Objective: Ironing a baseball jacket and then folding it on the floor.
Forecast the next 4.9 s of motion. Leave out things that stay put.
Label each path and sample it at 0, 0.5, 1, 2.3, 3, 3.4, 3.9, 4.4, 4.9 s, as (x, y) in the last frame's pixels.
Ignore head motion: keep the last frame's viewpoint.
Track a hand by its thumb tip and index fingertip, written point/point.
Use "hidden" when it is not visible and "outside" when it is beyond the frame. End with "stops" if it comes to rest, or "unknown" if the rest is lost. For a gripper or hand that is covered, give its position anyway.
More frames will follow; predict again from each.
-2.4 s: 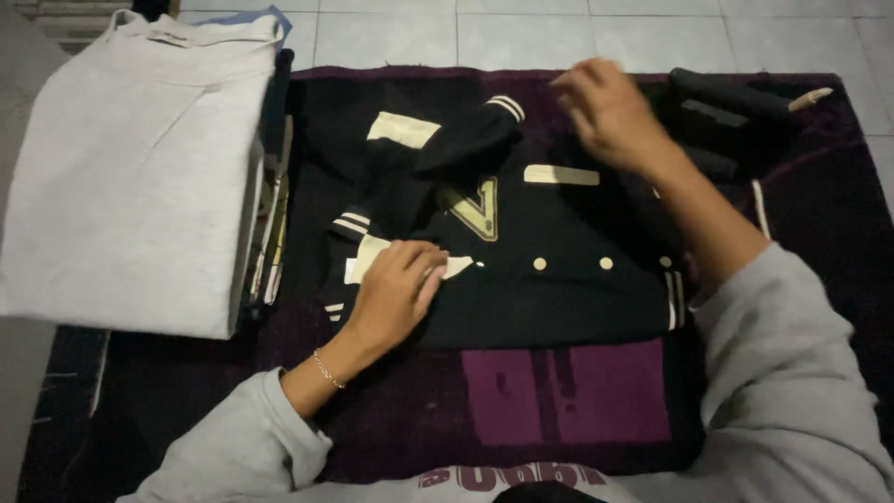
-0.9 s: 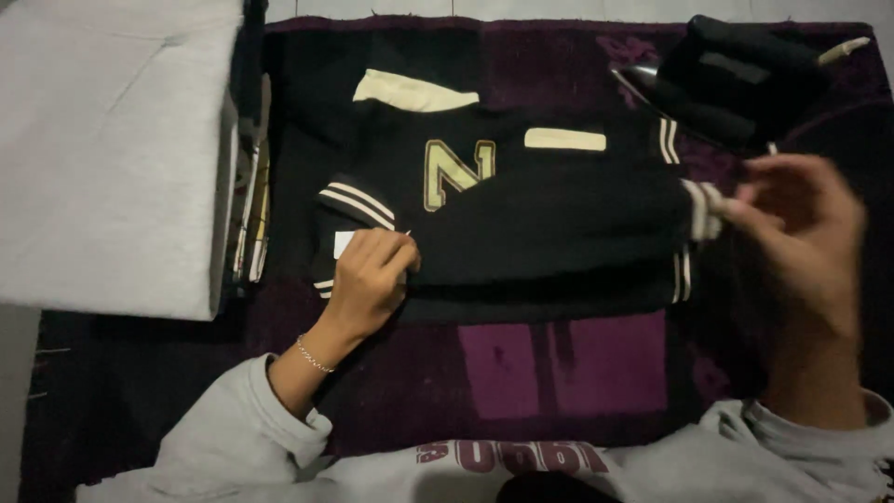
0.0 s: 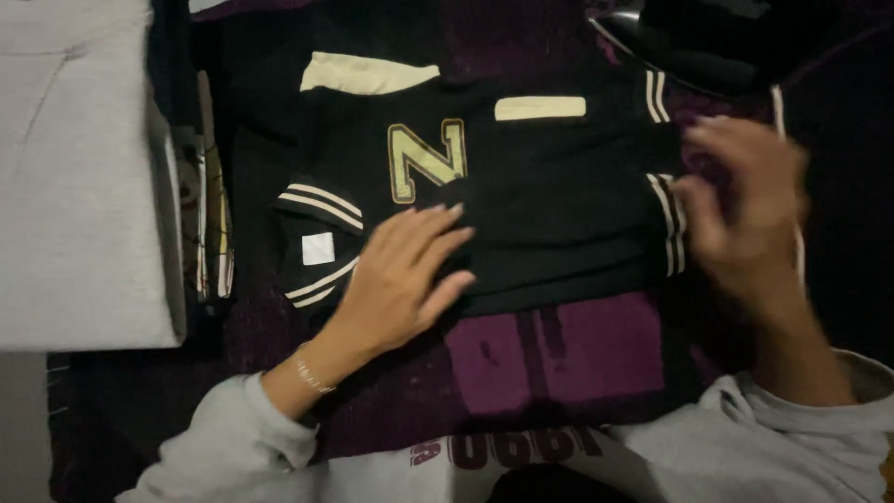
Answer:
black baseball jacket with cream trim: (482, 196) (475, 193) (474, 165) (466, 244) (452, 252) (454, 242) (458, 240) (463, 244) (471, 246)
left hand: (467, 276)/(455, 238) (420, 294)/(408, 208) (342, 57)/(291, 26) (309, 188)/(298, 144) (264, 155)/(265, 128) (306, 163)/(268, 148) (276, 199)/(267, 135) (442, 258)/(412, 237) (447, 264)/(427, 260)
right hand: (673, 181)/(701, 136) (585, 248)/(601, 161) (613, 112)/(589, 40) (566, 232)/(556, 169) (577, 218)/(567, 150) (581, 225)/(573, 147) (580, 227)/(576, 151) (584, 227)/(579, 153) (595, 200)/(591, 152)

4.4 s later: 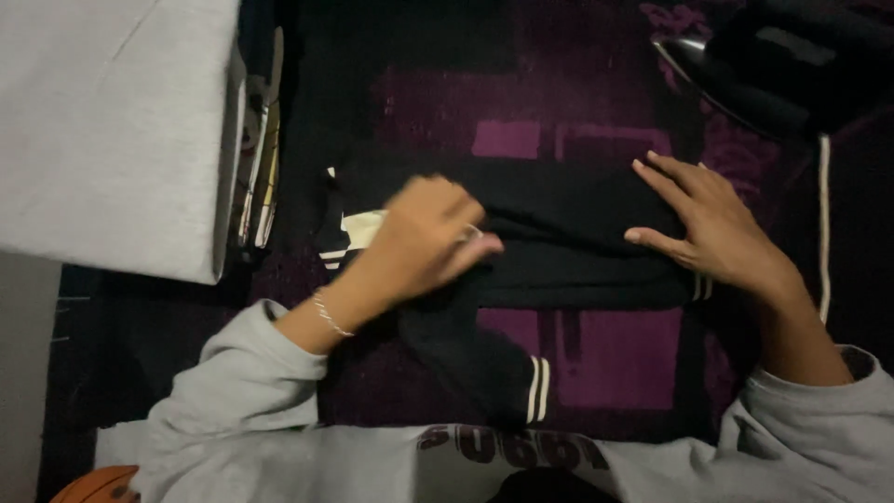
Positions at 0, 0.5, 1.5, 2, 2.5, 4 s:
black baseball jacket with cream trim: (514, 240) (520, 245) (511, 252) (493, 245) (480, 257) (473, 254)
left hand: (494, 250)/(469, 226) (494, 259)/(475, 253) (447, 255)/(431, 154) (372, 251)/(305, 135) (366, 243)/(331, 242) (382, 210)/(427, 209)
right hand: (631, 241)/(635, 168) (645, 216)/(645, 170) (600, 238)/(635, 168) (602, 233)/(640, 160) (543, 218)/(521, 149) (527, 403)/(518, 352)

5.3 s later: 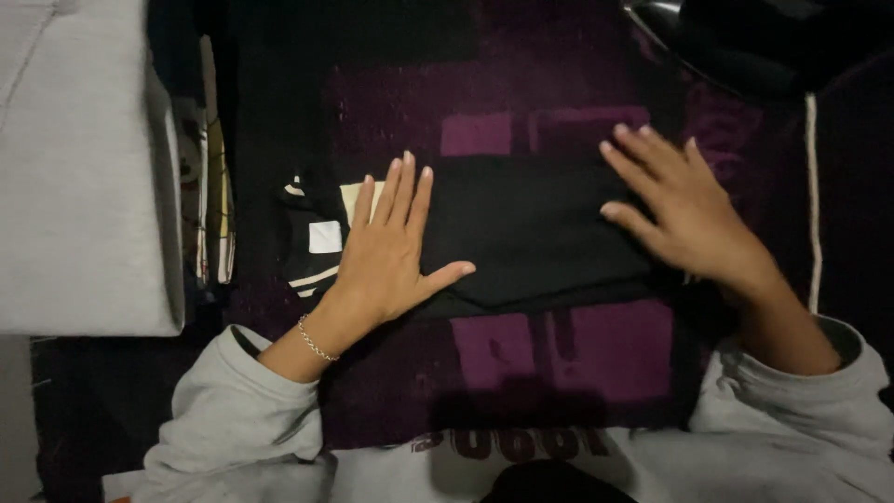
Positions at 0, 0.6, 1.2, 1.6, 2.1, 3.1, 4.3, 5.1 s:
black baseball jacket with cream trim: (489, 235) (489, 235) (489, 235) (489, 235) (472, 234) (433, 264) (400, 222) (400, 222)
left hand: (472, 267)/(423, 170) (517, 326)/(499, 233) (514, 322)/(492, 232) (513, 320)/(490, 234) (509, 312)/(498, 239) (581, 350)/(541, 233) (329, 219)/(307, 170) (324, 207)/(314, 160)
right hand: (608, 213)/(608, 148) (634, 197)/(649, 142) (662, 175)/(662, 179) (871, 113)/(879, 118) (645, 203)/(661, 153) (616, 251)/(604, 176) (375, 329)/(339, 219) (384, 313)/(353, 226)

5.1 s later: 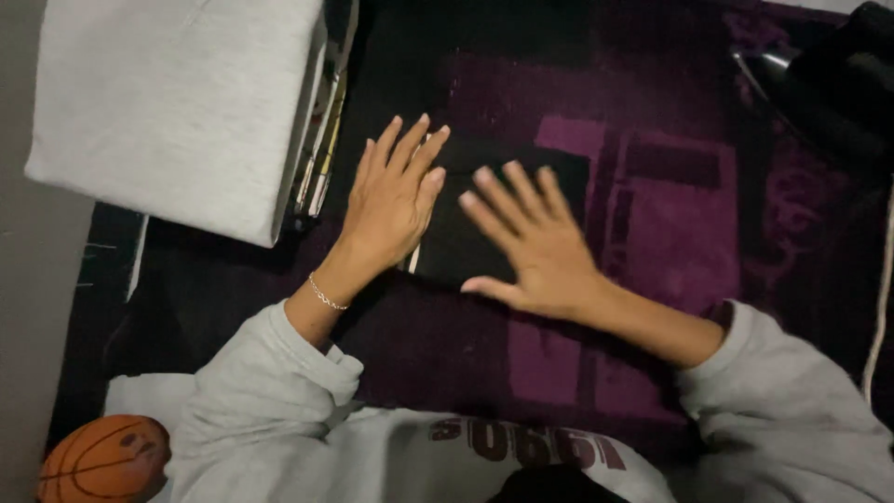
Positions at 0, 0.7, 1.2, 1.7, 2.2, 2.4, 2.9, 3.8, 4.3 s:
black baseball jacket with cream trim: (496, 212) (521, 189) (556, 194) (556, 194) (556, 185) (576, 189) (537, 241) (554, 236) (561, 233)
left hand: (439, 174)/(443, 130) (426, 210)/(393, 86) (419, 200)/(437, 188) (502, 242)/(548, 190) (561, 265)/(578, 184) (566, 271)/(559, 168) (435, 157)/(477, 143) (526, 183)/(453, 126) (523, 185)/(512, 169)
right hand: (465, 286)/(465, 196) (596, 239)/(610, 184) (672, 242)/(646, 231) (568, 192)/(586, 124) (619, 172)/(662, 120) (621, 192)/(634, 153) (515, 300)/(487, 262) (594, 207)/(662, 153) (601, 204)/(588, 190)

